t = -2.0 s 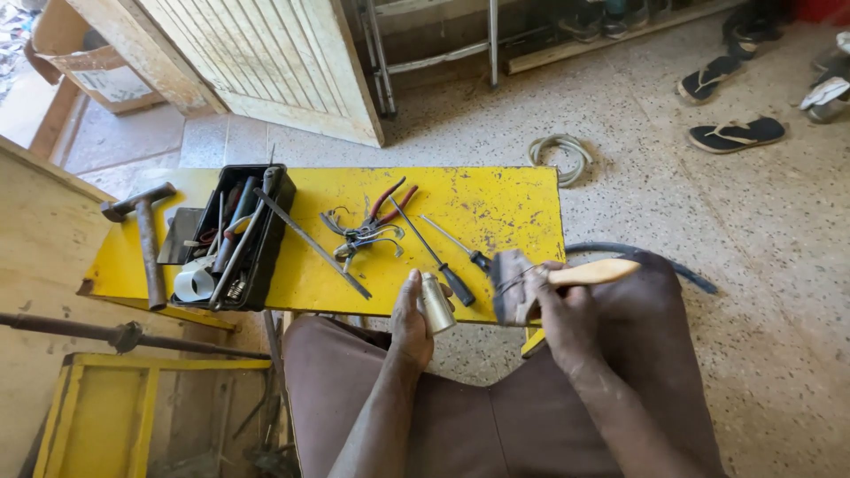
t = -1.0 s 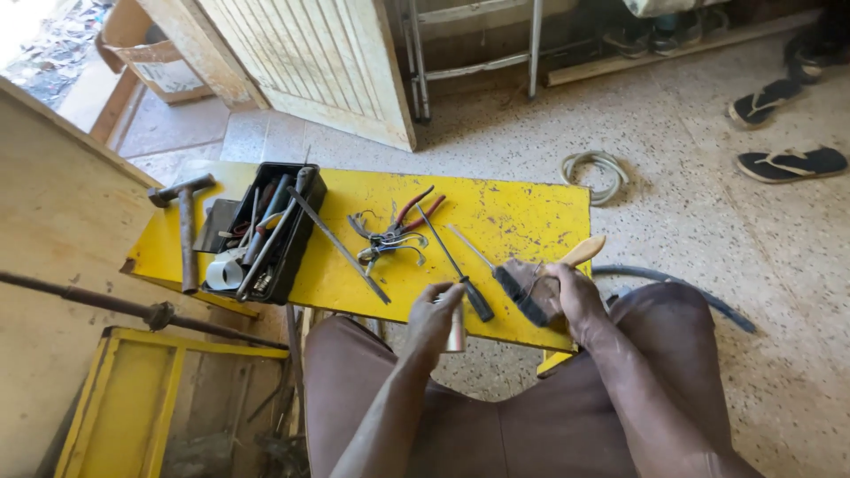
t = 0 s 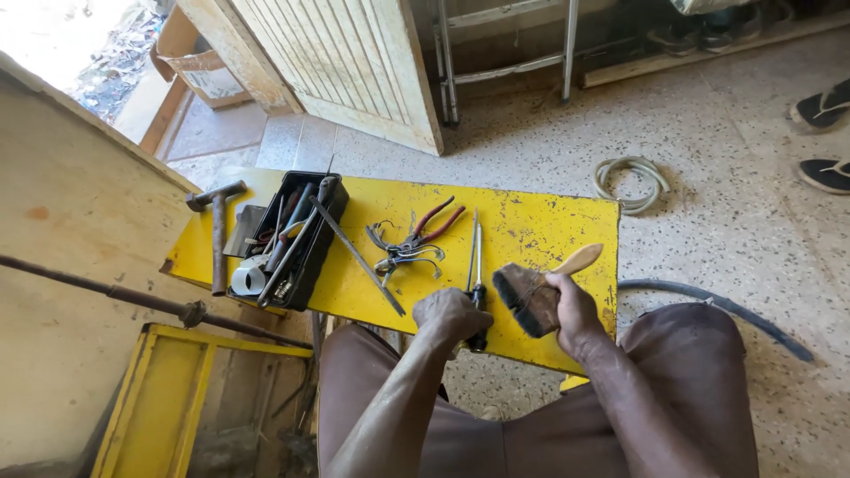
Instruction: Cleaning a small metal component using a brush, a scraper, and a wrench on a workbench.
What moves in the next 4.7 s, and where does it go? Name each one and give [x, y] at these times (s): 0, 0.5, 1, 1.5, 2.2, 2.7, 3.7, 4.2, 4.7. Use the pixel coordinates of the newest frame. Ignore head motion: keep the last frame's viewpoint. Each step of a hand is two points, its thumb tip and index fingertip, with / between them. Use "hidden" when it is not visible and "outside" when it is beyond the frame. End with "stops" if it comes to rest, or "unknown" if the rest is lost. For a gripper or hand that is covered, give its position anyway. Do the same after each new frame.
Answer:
wooden-handled paintbrush: [545, 285] [550, 282] [543, 285] [543, 286] [540, 289] [441, 307] [629, 235] [552, 304] [469, 290]
small silver metal cylinder: hidden hidden hidden hidden [414, 322] [375, 300] [399, 299] [414, 303] [409, 301]
thin black-handled screwdriver: [470, 275] [468, 270] [418, 253] [393, 240] [383, 266] stops
screwdriver with black and orange handle: [479, 287] [472, 283] [421, 262] [399, 247] [397, 260] stops
red-handled pliers: [418, 234] [418, 234] [416, 236] [388, 226] stops
tangled bundle of wires: [404, 252] [404, 252] [397, 251] [377, 243] [378, 250] stops
long thin metal scraper blade: [357, 255] [357, 255] [337, 233] [332, 223] [336, 229] stops
left hand: [487, 322]/[467, 319] [471, 313]/[446, 297] [420, 285]/[390, 281] [405, 261]/[374, 264] [418, 303]/[395, 286] [342, 286]/[358, 271] [381, 280]/[397, 271] [400, 280]/[414, 271] [392, 279]/[406, 272]
right hand: [547, 272]/[543, 286] [557, 274]/[554, 274] [549, 276]/[547, 275] [545, 279]/[549, 275] [540, 271]/[547, 277] [424, 309]/[433, 302] [624, 239]/[623, 232] [536, 305]/[542, 302] [458, 294]/[462, 293]

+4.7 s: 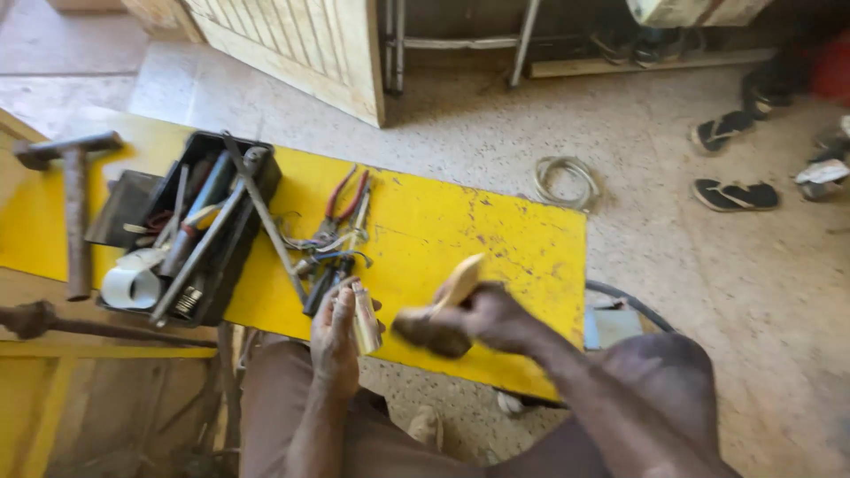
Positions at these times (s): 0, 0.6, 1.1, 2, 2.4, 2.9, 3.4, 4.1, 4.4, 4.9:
wooden-handled paintbrush: [442, 311] [459, 180] [587, 265] [508, 366] [513, 362] [513, 368] [514, 382] [517, 362] [543, 388] [529, 369]
small silver metal cylinder: [364, 319] [350, 314] [394, 312] [431, 337] [440, 344] stops
left hand: [347, 294]/[359, 280] [327, 291]/[343, 275] [422, 330]/[405, 289] [445, 360]/[440, 322] [454, 361]/[447, 332] [451, 351]/[446, 331] [452, 352]/[448, 330] [450, 345]/[447, 330] [453, 357]/[447, 328] [436, 371]/[450, 331]
right hand: [431, 318]/[431, 312] [463, 182]/[454, 181] [598, 252]/[589, 258] [482, 369]/[490, 343] [496, 363]/[502, 338] [497, 370]/[501, 347] [483, 391]/[493, 364] [503, 353]/[498, 363] [520, 386]/[519, 390] [509, 366]/[513, 352]

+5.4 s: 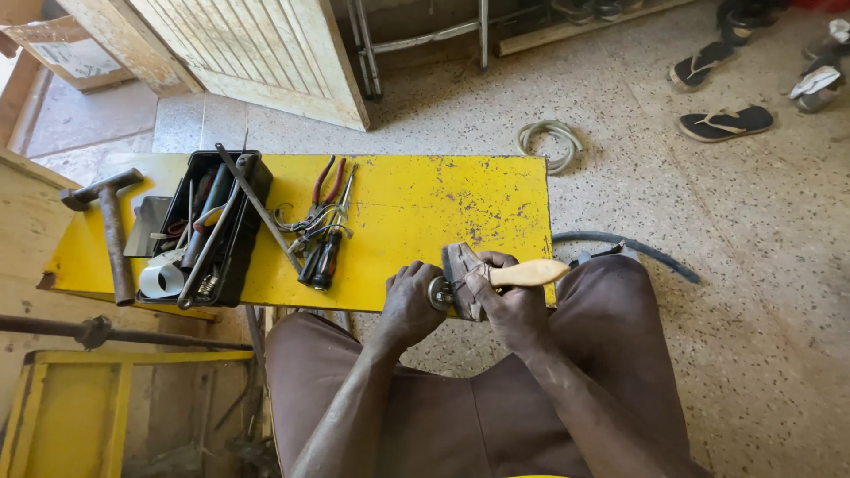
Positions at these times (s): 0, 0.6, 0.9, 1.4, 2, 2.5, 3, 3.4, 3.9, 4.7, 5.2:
wooden-handled paintbrush: [491, 278] [494, 297] [492, 301] [483, 282] [482, 282] [494, 315] [484, 288] [497, 286] [486, 279] [491, 271] [496, 273]
left hand: [441, 316]/[442, 284] [443, 309]/[435, 279] [444, 307]/[436, 278] [447, 304]/[436, 280] [446, 304]/[435, 277] [447, 296]/[434, 279] [433, 310]/[435, 279] stops
right hand: [472, 272]/[478, 260] [465, 295]/[470, 287] [470, 300]/[474, 288] [453, 280]/[462, 265] [469, 274]/[471, 267] [473, 317]/[475, 306] [464, 295]/[460, 275] [480, 300]/[480, 279] [468, 290]/[471, 270] [476, 284]/[470, 263] [483, 286]/[473, 268]

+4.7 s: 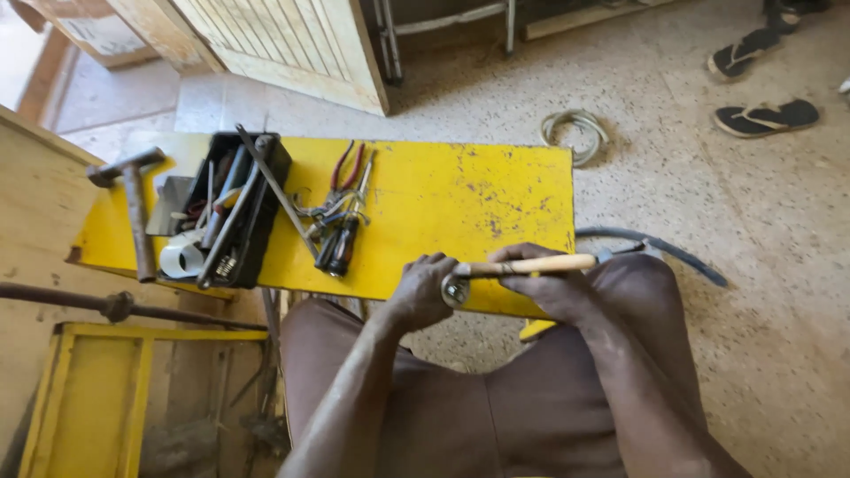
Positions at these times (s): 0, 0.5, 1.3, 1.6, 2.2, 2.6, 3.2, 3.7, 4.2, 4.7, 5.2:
wooden-handled paintbrush: [515, 268] [521, 271] [534, 261] [518, 264] [536, 266] [505, 294] [507, 286] [495, 280] [496, 270] [536, 287] [538, 283]
left hand: [443, 308]/[456, 280] [447, 310]/[466, 282] [455, 308]/[470, 281] [453, 310]/[468, 281] [452, 307]/[462, 275] [455, 302]/[459, 270] [465, 302]/[462, 272] [461, 303]/[458, 272] [454, 307]/[459, 277] [452, 308]/[459, 275] [457, 304]/[463, 275]
right hand: [499, 281]/[493, 259] [505, 284]/[496, 264] [502, 273]/[514, 258] [496, 275]/[499, 255] [506, 269]/[518, 260] [475, 301]/[497, 288] [479, 292]/[498, 281] [472, 284]/[488, 277] [470, 283]/[472, 261] [506, 297]/[511, 288] [511, 291]/[517, 288]

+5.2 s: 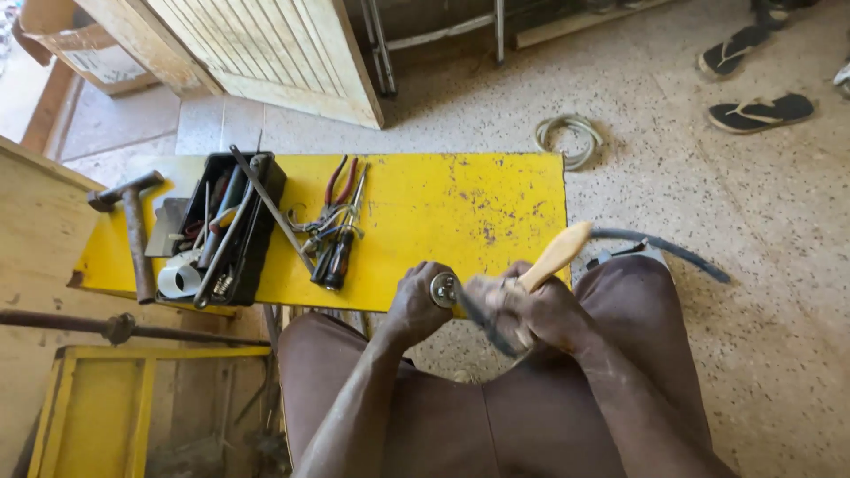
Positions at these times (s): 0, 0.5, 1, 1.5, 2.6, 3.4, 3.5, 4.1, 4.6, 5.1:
wooden-handled paintbrush: [522, 288] [501, 311] [503, 314] [501, 317] [515, 275] [515, 268] stops
small silver metal cylinder: [445, 289] [445, 288] [447, 286] [446, 287] [417, 292] [428, 278] [415, 270] stops
left hand: [447, 312]/[452, 282] [451, 306]/[451, 280] [454, 304]/[448, 276] [453, 308]/[447, 275] [392, 270]/[426, 269] [437, 278]/[407, 250] [435, 276]/[401, 248] [429, 283]/[399, 254] [421, 289]/[401, 252] [385, 273]/[372, 249]
right hand: [497, 297]/[503, 294] [475, 303]/[485, 305] [469, 317]/[485, 316] [469, 320]/[486, 316] [493, 277]/[523, 279] [457, 315]/[461, 284] [458, 314]/[461, 284] [474, 295]/[477, 280] [484, 290]/[482, 281] [492, 281]/[496, 272]

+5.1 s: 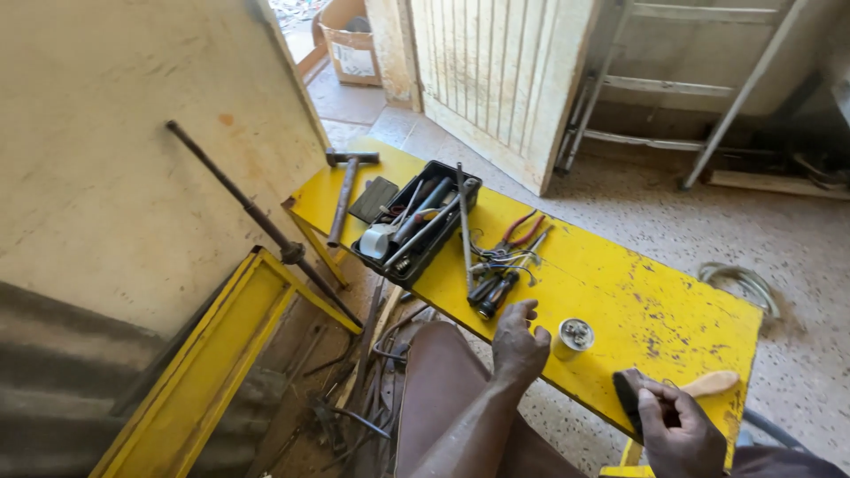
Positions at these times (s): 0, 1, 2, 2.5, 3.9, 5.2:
wooden-handled paintbrush: [675, 396] [675, 396] [675, 396] [675, 396] [675, 396] [678, 337]
adjustable wrench: [432, 226] [432, 226] [432, 226] [432, 226] [663, 350] [618, 338]
left hand: [540, 327]/[535, 300] [465, 281]/[461, 273] [428, 278]/[433, 279] [443, 260]/[444, 265] [622, 399]/[627, 404] [574, 367]/[555, 321]
right hand: [647, 391]/[652, 385] [641, 387]/[644, 382] [630, 391]/[632, 386] [634, 391]/[637, 387] [644, 367]/[637, 367] [629, 378]/[662, 329]

